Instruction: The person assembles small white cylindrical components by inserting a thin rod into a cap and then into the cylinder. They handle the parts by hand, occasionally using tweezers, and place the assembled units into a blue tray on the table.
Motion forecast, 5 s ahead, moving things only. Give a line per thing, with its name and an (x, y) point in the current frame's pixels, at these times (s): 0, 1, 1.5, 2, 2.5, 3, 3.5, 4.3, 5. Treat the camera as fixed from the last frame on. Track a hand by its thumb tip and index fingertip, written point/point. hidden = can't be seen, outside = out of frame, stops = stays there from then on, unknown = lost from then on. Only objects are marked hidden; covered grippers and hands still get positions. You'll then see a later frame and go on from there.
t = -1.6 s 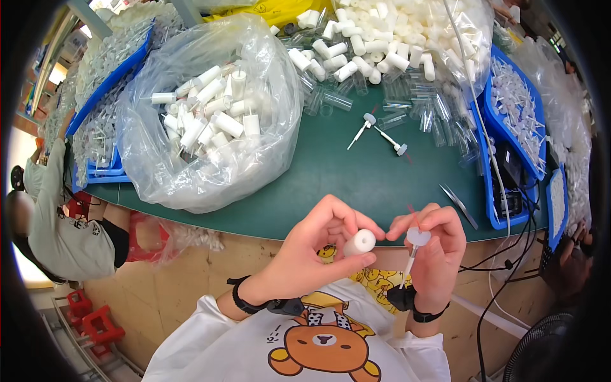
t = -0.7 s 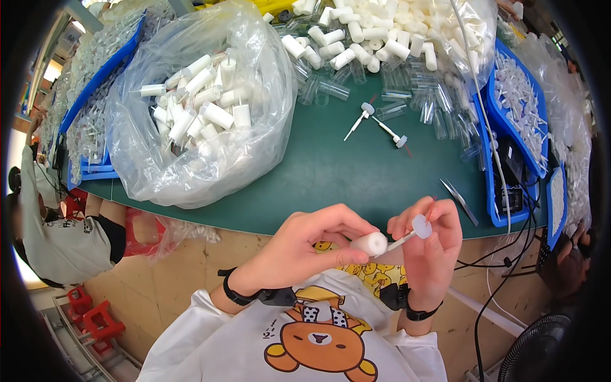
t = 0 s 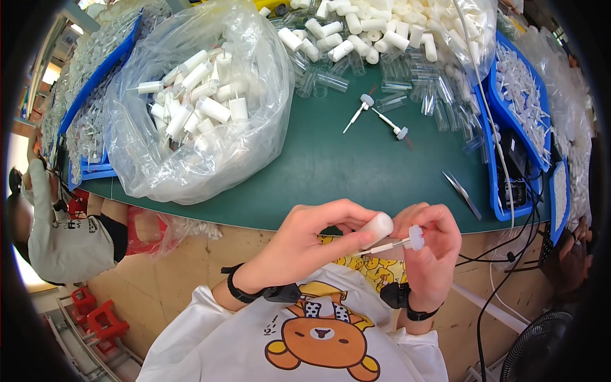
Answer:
white plastic cylinder: (376, 229) (381, 228) (377, 233) (382, 241) (389, 241) (389, 238) (409, 228) (416, 242) (405, 261)
thin rod with grey cap and red wire: (398, 243) (388, 229) (384, 227) (393, 231) (400, 233) (406, 235) (428, 226) (419, 236) (434, 264)
clear plastic tube: hidden hidden hidden hidden hidden hidden hidden (391, 181) (373, 251)
left hand: (366, 242)/(376, 218) (372, 232)/(383, 220) (365, 234)/(377, 222) (386, 251)/(393, 225) (391, 255)/(400, 229) (390, 250)/(394, 233) (378, 240)/(385, 204) (370, 208)/(386, 190) (376, 267)/(389, 235)
right hand: (410, 253)/(412, 220) (380, 239)/(396, 217) (377, 235)/(398, 219) (395, 235)/(407, 220) (406, 241)/(399, 216) (403, 256)/(407, 217) (408, 234)/(420, 211) (404, 249)/(410, 223) (399, 269)/(458, 234)

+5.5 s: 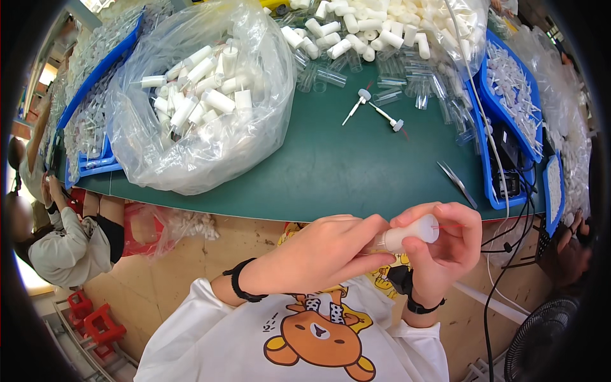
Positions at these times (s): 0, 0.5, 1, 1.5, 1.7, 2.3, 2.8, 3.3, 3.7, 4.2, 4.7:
white plastic cylinder: (408, 236) (400, 227) (402, 251) (403, 245) (404, 236) (395, 271) (391, 246) (382, 261) (373, 256) (357, 237) (382, 236)
thin rod with grey cap and red wire: (427, 228) (424, 220) (426, 241) (422, 235) (427, 226) (416, 254) (405, 237) (392, 245) (382, 240) (360, 217) (376, 216)
clear plastic tube: (376, 244) (373, 237) (371, 261) (373, 261) (378, 245) (365, 290) hidden hidden hidden hidden hidden
left hand: (381, 260)/(381, 236) (387, 250)/(374, 238) (379, 281)/(382, 280) (383, 269)/(375, 251) (385, 255)/(375, 240) (383, 267)/(382, 298) (381, 251)/(392, 250) (382, 250)/(386, 275) (377, 215)/(384, 264) (358, 199)/(358, 249) (381, 227)/(394, 225)
right hand: (393, 241)/(436, 205) (398, 233)/(427, 202) (400, 258)/(426, 227) (398, 247)/(421, 218) (402, 236)/(429, 209) (398, 271)/(417, 240) (400, 247)/(407, 225) (401, 250)/(390, 235) (400, 246)/(379, 224) (414, 227)/(395, 217) (414, 226)/(397, 217)

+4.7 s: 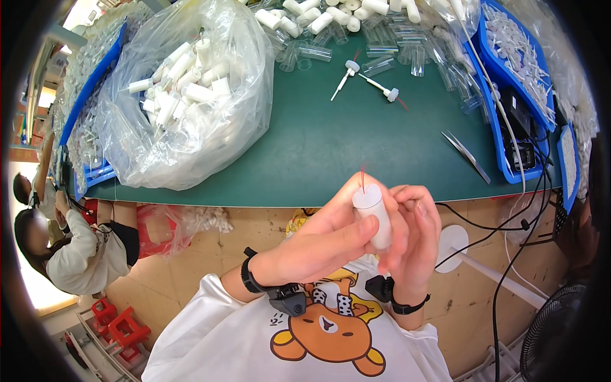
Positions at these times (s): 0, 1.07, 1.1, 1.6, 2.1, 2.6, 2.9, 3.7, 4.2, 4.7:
white plastic cylinder: (374, 220) (355, 224) (357, 224) (366, 218) (362, 227) (364, 233) (379, 243) (396, 253) (390, 242) (378, 233)
thin rod with grey cap and red wire: (367, 198) (357, 199) (359, 199) (368, 192) (364, 205) (364, 211) (386, 224) (397, 246) (392, 233) (380, 220)
left hand: (371, 209)/(390, 207) (364, 192)/(357, 233) (364, 191)/(358, 235) (353, 172)/(383, 212) (374, 192)/(386, 221) (375, 201)/(389, 215) (375, 194)/(399, 231) (388, 249)/(398, 267) (391, 234)/(407, 238) (381, 225)/(410, 204)
right hand: (418, 206)/(399, 197) (406, 198)/(398, 197) (407, 198)/(399, 196) (394, 184)/(416, 167) (394, 184)/(416, 167) (395, 184)/(416, 166) (407, 196)/(418, 172) (395, 259)/(375, 212) (398, 228)/(364, 195) (390, 219)/(347, 197)

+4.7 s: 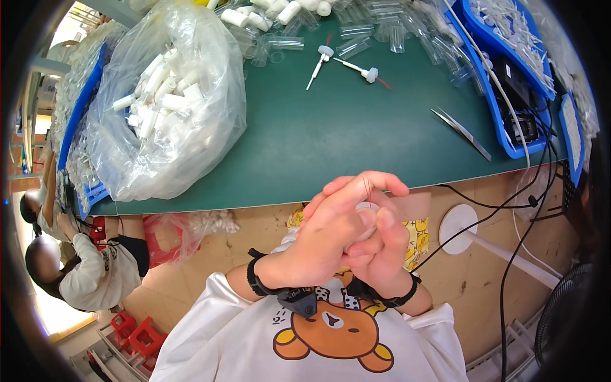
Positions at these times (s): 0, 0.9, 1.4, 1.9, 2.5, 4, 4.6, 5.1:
white plastic cylinder: (366, 225) (349, 239) (100, 97) hidden hidden hidden hidden hidden
thin rod with grey cap and red wire: (367, 211) (358, 225) hidden hidden hidden hidden hidden hidden
thin rod with grey cap and red wire: (364, 73) (364, 73) (364, 73) (365, 72) hidden (338, 275) (341, 254) (351, 259)
white plastic cylinder: hidden hidden outside outside outside (328, 217) (343, 234) (350, 246)
left hand: (368, 217)/(399, 191) (344, 199)/(394, 203) (117, 115)/(99, 91) (343, 176)/(351, 154) (340, 169)/(347, 149) (349, 228)/(336, 177) (342, 241)/(355, 220) (344, 249)/(353, 237)
right hand: (377, 209)/(331, 189) (376, 205)/(324, 197) (353, 205)/(341, 190) (375, 120)/(375, 90) outside (370, 269)/(387, 252) (378, 269)/(371, 254) (383, 265)/(370, 254)

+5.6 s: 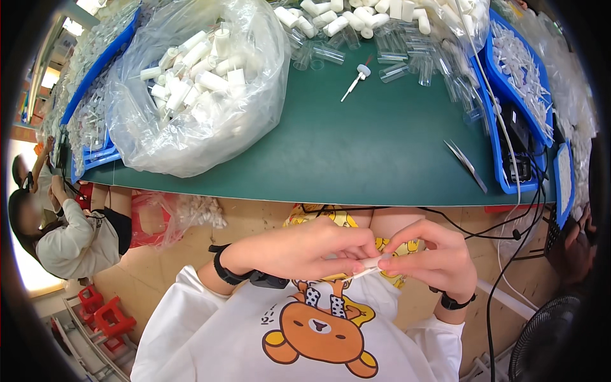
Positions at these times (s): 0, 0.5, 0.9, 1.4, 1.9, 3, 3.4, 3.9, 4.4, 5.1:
thin rod with grey cap and red wire: (374, 268) (379, 254) (378, 254) (387, 244) (400, 245) (481, 158) (425, 263) (440, 241) (437, 240) (418, 238)
white plastic cylinder: (368, 265) (372, 252) (369, 251) (375, 243) (386, 245) (481, 159) (411, 257) (422, 231) (414, 237) (397, 235)
clear plastic tube: hidden hidden hidden hidden hidden (480, 126) (385, 198) (385, 223) (381, 235) (364, 242)
left hand: (358, 270)/(372, 260) (361, 256)/(374, 246) (364, 251)/(375, 244) (377, 256)/(379, 238) (382, 254)/(389, 238) (367, 215)/(379, 195) (382, 205)/(391, 178) (392, 241)/(402, 210) (392, 251)/(401, 222) (396, 252)/(408, 221)
right hand: (393, 274)/(385, 263) (395, 261)/(393, 246) (389, 262)/(387, 242) (391, 256)/(398, 234) (383, 262)/(398, 220) (465, 161)/(470, 150) (388, 278)/(397, 243) (398, 250)/(425, 215) (403, 249)/(416, 226) (416, 251)/(418, 221)

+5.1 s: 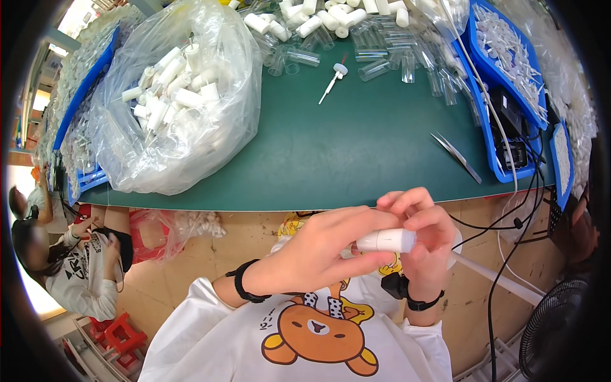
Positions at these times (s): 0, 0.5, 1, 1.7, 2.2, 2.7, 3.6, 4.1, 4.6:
thin rod with grey cap and red wire: (406, 241) (387, 244) (370, 220) (359, 217) (362, 223) (364, 214) (364, 229) (359, 229) (370, 224)
white plastic cylinder: (382, 241) (371, 246) (355, 237) (351, 238) (350, 240) (356, 235) (358, 247) (356, 249) (364, 245)
left hand: (384, 256)/(395, 223) (378, 254)/(388, 224) (359, 203)/(361, 250) (361, 221)/(366, 237) (361, 216)/(365, 232) (352, 197)/(371, 228) (362, 226)/(373, 241) (358, 230)/(372, 241) (362, 201)/(385, 230)
right hand: (405, 255)/(404, 224) (385, 252)/(389, 233) (414, 214)/(354, 189) (371, 218)/(323, 211) (366, 223)/(339, 213) (387, 239)/(348, 237) (371, 225)/(335, 223) (376, 230)/(325, 222) (418, 221)/(360, 202)

